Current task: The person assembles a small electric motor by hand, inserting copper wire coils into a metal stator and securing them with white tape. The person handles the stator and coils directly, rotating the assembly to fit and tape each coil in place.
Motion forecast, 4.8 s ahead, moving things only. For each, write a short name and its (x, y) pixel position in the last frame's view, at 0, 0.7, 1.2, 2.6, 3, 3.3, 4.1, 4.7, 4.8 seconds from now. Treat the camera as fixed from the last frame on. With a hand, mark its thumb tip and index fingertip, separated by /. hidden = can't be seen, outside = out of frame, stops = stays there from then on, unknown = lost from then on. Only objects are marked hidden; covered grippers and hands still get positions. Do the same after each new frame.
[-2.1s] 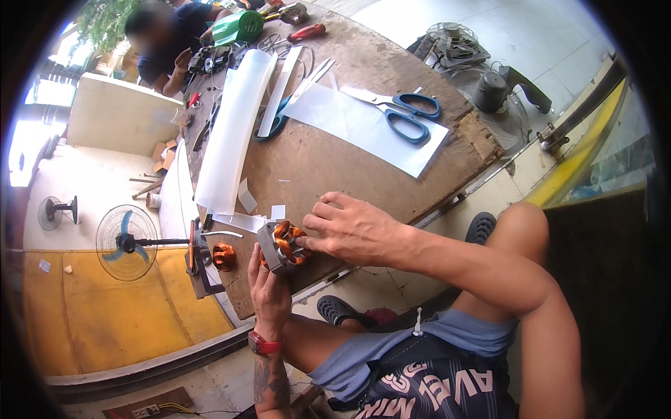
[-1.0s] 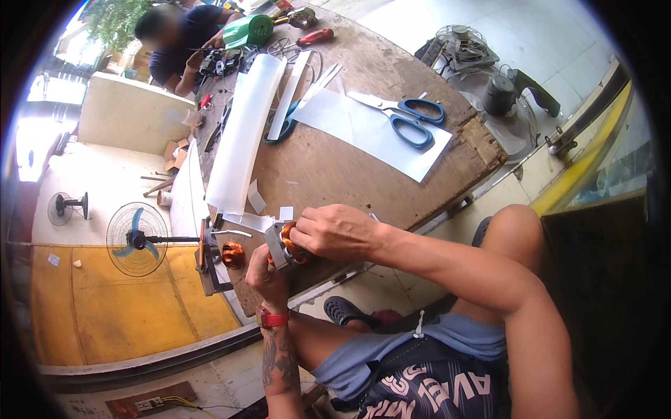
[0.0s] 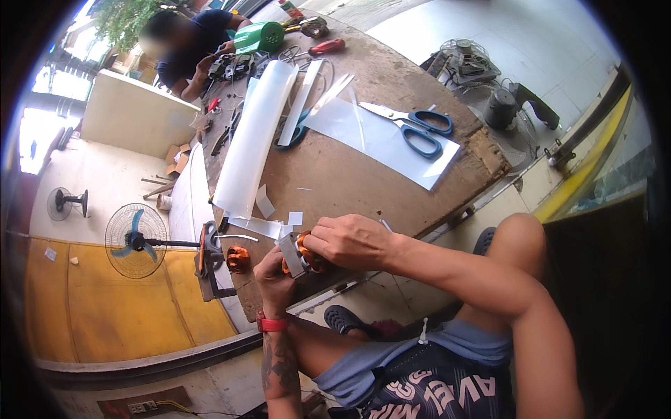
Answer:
left hand: (302, 264)/(296, 251) (295, 259)/(289, 249) (298, 262)/(290, 253) (290, 265)/(281, 251) (293, 263)/(282, 250) (295, 266)/(283, 250) (279, 261)/(279, 246) (287, 257)/(281, 241) (288, 257)/(283, 240)
right hand: (318, 251)/(313, 242) (322, 238)/(320, 226) (318, 235)/(314, 228) (309, 236)/(298, 224) (306, 243)/(293, 227) (308, 243)/(295, 220) (310, 248)/(303, 237) stops

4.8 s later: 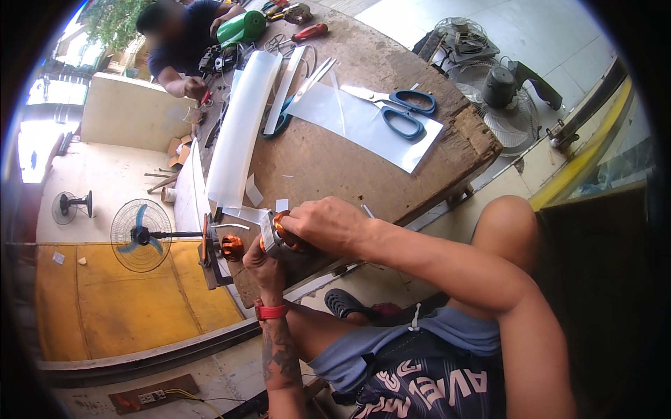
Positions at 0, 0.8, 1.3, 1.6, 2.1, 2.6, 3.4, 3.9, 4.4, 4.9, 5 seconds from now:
right hand: (297, 230)/(292, 223) (300, 234)/(297, 229) (303, 230)/(296, 221) (303, 226)/(295, 215) (299, 209)/(296, 199) (297, 211)/(290, 200) (296, 216)/(289, 199) (301, 220)/(290, 194) (300, 216)/(293, 191) (306, 222)/(300, 212) (301, 227)/(294, 217)

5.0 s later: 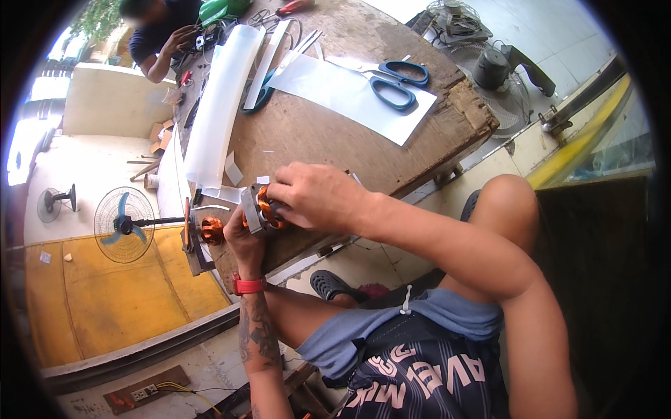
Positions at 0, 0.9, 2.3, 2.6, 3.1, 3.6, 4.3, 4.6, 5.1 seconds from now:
metal stator with copper coils: (262, 208) (265, 208) (270, 181) stops
small folded white insulation piece: hidden hidden (252, 205) (256, 206) (296, 269) (300, 257) (303, 257) (298, 255) (298, 261)
left hand: (261, 217)/(252, 198) (287, 247)/(265, 222) (263, 216)/(242, 196) (275, 237)/(254, 218) (301, 275)/(297, 267) (301, 265)/(291, 250) (303, 259)/(295, 245) (297, 265)/(289, 248) (298, 268)/(292, 259)
right hand: (283, 206)/(275, 195) (296, 211)/(287, 204) (311, 198)/(297, 178) (313, 197)/(295, 178) (306, 275)/(295, 264) (312, 261)/(296, 248) (311, 258)/(300, 246) (307, 261)/(299, 244) (304, 264)/(301, 253)

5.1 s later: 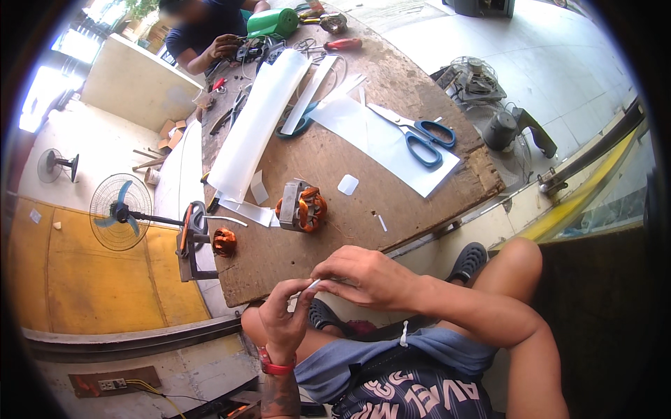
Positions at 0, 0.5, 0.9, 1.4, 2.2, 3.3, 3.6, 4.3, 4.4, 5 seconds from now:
small folded white insulation piece: (313, 285) (318, 210) hidden hidden (311, 233) (312, 226) (316, 227) stops
left hand: (309, 292)/(305, 283) (311, 242)/(293, 218) (314, 239)/(294, 215) (286, 229)/(289, 206) (285, 225)/(291, 208) stops
right hand: (323, 289)/(321, 278) (332, 219)/(330, 209) (317, 213)/(323, 207) (347, 239)/(336, 218) (335, 255)/(314, 235) (330, 233)/(322, 229) (339, 236)/(329, 231) (335, 232)/(325, 226) (334, 232)/(326, 226) (332, 234)/(329, 231)

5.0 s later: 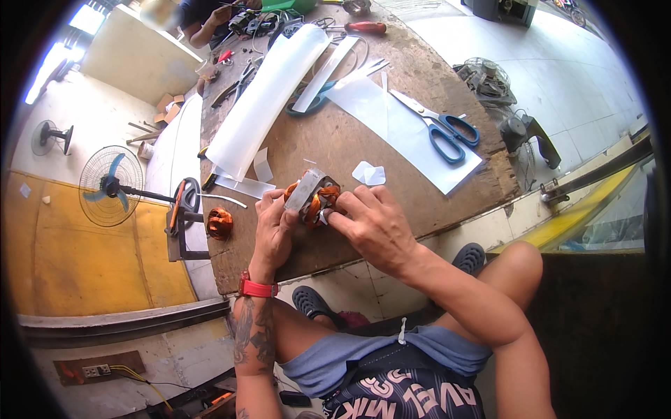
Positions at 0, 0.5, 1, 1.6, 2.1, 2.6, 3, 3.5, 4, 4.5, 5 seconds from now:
metal stator with copper coils: (312, 197) (311, 198) (307, 199) (305, 196) (306, 197) (307, 201) (301, 197) (301, 214) (301, 222) stops
small folded white insulation piece: (326, 216) (324, 214) (320, 205) (316, 202) (314, 205) hidden hidden hidden hidden hidden hidden
left hand: (295, 212)/(301, 189) (292, 212)/(296, 190) (289, 210)/(296, 192) (285, 208)/(293, 191) (282, 212)/(288, 188) (256, 215)/(269, 202) (286, 213)/(284, 190) (288, 228)/(288, 203) (304, 232)/(298, 214) (293, 230)/(292, 207) (293, 228)/(291, 207)
right hand: (342, 223)/(338, 219) (358, 239)/(348, 229) (334, 219)/(331, 214) (330, 217)/(324, 211) (344, 235)/(328, 212) (342, 216)/(338, 199) (329, 202)/(322, 188) (326, 217)/(324, 207) (323, 225)/(322, 215) (322, 226)/(320, 211) (330, 208)/(331, 196)

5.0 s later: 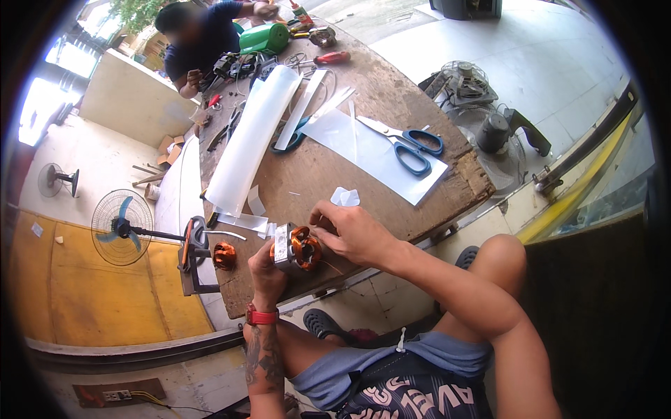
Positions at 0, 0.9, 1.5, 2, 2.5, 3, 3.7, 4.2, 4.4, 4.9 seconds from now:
right hand: (315, 232)/(315, 222) (310, 240)/(311, 215) (315, 231)/(315, 215) (311, 239)/(310, 219) (313, 242)/(311, 229) (311, 245)/(308, 231) (316, 257)/(311, 247) (315, 245)/(311, 238) (335, 215)/(333, 205) (305, 243)/(303, 227)

